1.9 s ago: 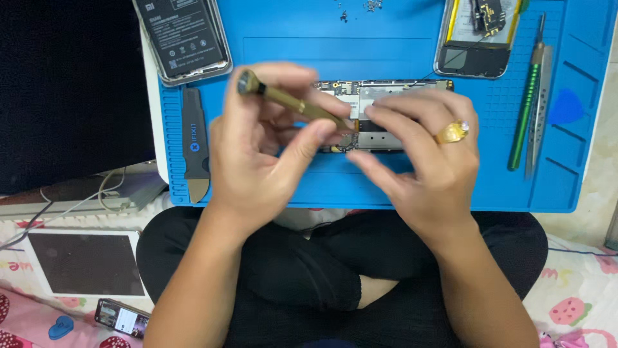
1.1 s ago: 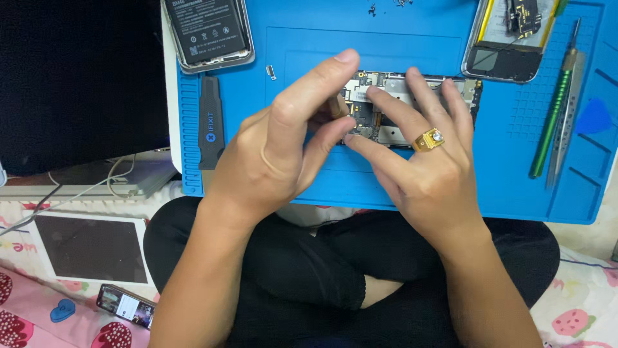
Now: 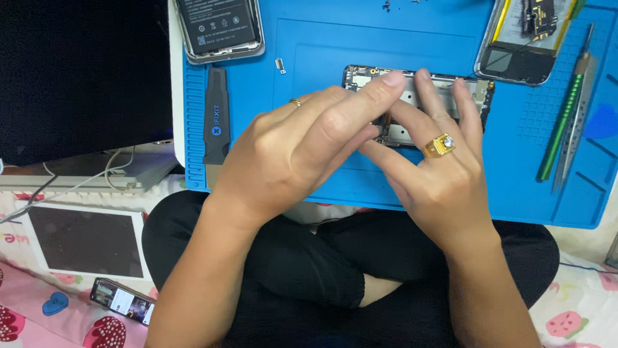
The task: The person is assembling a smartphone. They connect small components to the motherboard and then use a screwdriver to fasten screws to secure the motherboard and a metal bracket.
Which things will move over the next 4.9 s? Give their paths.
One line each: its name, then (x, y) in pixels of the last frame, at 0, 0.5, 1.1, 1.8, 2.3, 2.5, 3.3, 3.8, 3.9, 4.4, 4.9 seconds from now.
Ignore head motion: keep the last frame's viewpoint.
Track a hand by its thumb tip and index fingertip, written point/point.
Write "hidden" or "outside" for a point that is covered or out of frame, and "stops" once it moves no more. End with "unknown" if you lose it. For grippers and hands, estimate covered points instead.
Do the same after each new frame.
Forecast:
gold precision screwdriver: hidden hidden hidden hidden hidden hidden hidden (324, 25) outside outside outside
left hand: (372, 116)/(387, 87) (375, 133)/(402, 106) (379, 130)/(402, 105) (381, 132)/(409, 112) (384, 124)/(398, 101) (377, 123)/(401, 107) (377, 124)/(402, 102) (334, 40)/outside outside outside outside
right hand: (381, 137)/(356, 137) (372, 137)/(366, 136) (370, 134)/(371, 138) (368, 134)/(359, 132) (375, 137)/(360, 131) (377, 135)/(359, 132) (375, 136)/(359, 131) (380, 135)/(371, 134) (383, 137)/(376, 136) (394, 140)/(387, 140) (444, 116)/(435, 121)

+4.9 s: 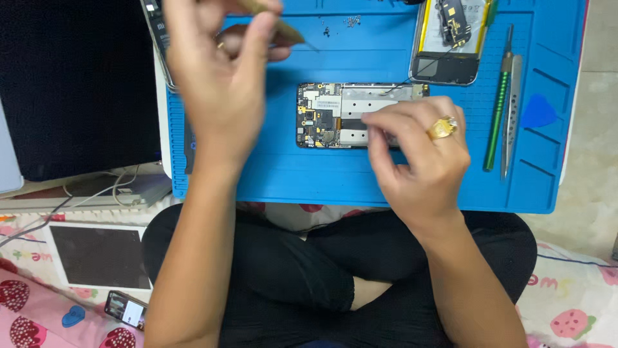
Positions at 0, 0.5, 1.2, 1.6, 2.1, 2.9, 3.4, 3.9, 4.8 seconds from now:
gold precision screwdriver: (273, 23) (221, 23) (271, 39) (270, 40) (254, 74) (285, 102) (284, 102) (290, 109) (301, 115)
left hand: (268, 13)/outside (239, 26)/(221, 9) (281, 40)/(272, 33) (282, 41)/(270, 35) (270, 72)/(251, 59) (288, 108)/(283, 85) (289, 110)/(282, 86) (300, 119)/(291, 95) (308, 125)/(290, 97)
right hand: (373, 117)/(364, 122) (320, 143)/(307, 141) (326, 146)/(311, 146) (347, 129)/(332, 132) (362, 118)/(370, 110) (340, 132)/(352, 133) (338, 137)/(355, 136) (336, 135)/(352, 136) (329, 135)/(341, 106)

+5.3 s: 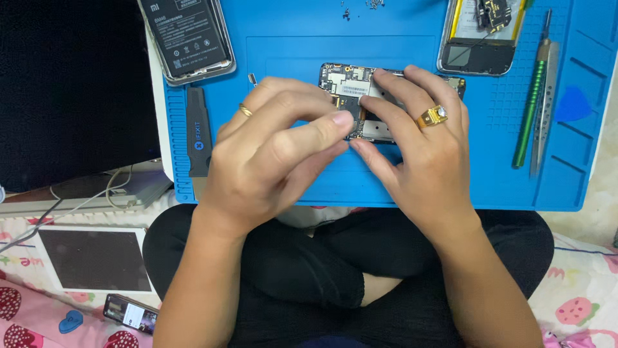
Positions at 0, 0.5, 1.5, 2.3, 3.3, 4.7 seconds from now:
left hand: (346, 131)/(342, 118) (338, 135)/(347, 130) (338, 141)/(350, 141) (348, 145)/(352, 146) (350, 139)/(358, 139) (358, 135)/(354, 119)

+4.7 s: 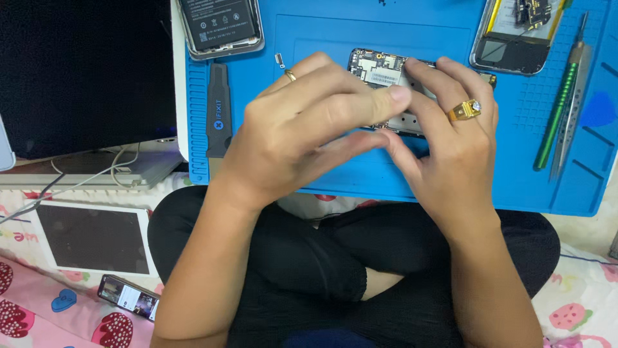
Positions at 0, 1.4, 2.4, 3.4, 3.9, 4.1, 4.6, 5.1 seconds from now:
gold precision screwdriver: hidden (315, 46) (266, 18) outside outside outside (231, 2) (315, 85)
flat dark bracket with cutouts: hidden hidden hidden hidden hidden hidden (379, 36) (355, 84)
left hand: (393, 121)/(398, 101) (322, 58)/(327, 5) (287, 41)/outside (195, 7)/outside (211, 10)/outside (214, 11)/outside (248, 48)/(290, 50) (356, 125)/(347, 105)
right hand: (377, 122)/(398, 91) (378, 127)/(358, 115) (372, 131)/(378, 92) unknown

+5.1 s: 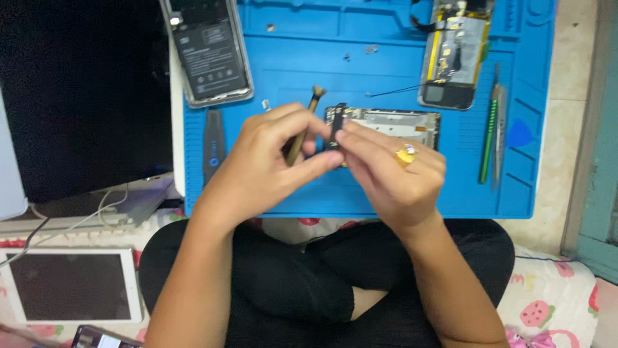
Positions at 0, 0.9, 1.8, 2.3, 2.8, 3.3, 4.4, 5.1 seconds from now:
gold precision screwdriver: (303, 128) (273, 52) (233, 42) (229, 38) (293, 55) (316, 156) (317, 116) (308, 101)
flat dark bracket with cutouts: (336, 126) (305, 65) (292, 71) (290, 68) (294, 69) stops
narrow black cover strip: hidden outside hidden hidden (343, 74) (373, 137) (335, 160) (328, 137)
left hand: (339, 157)/(330, 142) (299, 78)/(283, 84) (264, 62)/(263, 66) (261, 61)/(262, 65) (326, 95)/(309, 78) (352, 148)/(350, 161) (339, 202)/(336, 125) (333, 177)/(324, 103)
right hand: (342, 144)/(340, 135) (427, 100)/(419, 95) unknown

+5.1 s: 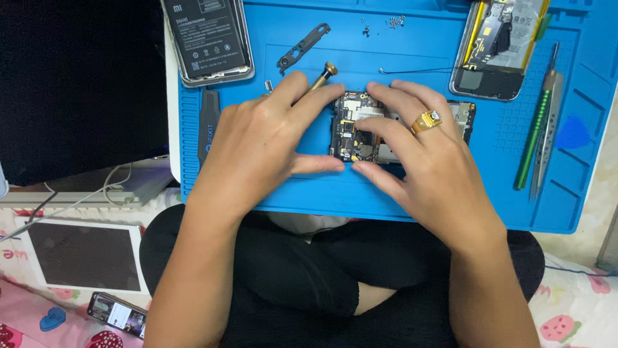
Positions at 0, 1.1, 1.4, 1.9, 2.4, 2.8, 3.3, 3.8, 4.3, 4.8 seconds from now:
gold precision screwdriver: (318, 84) (322, 88) (321, 86) (323, 88) (322, 86) (321, 86) (276, 30) outside (333, 0) outside
left hand: (342, 171)/(336, 87) (339, 165)/(339, 87) (338, 163)/(338, 85) (338, 163)/(337, 86) (337, 153)/(339, 91) (333, 156)/(335, 92) (297, 47)/outside outside (347, 1)/outside outside
right hand: (353, 162)/(361, 125) (355, 156)/(346, 116) (354, 157)/(347, 115) (357, 156)/(345, 113) (356, 153)/(346, 110) (355, 153)/(345, 107) (336, 146)/(345, 106) (342, 149)/(347, 97) stops

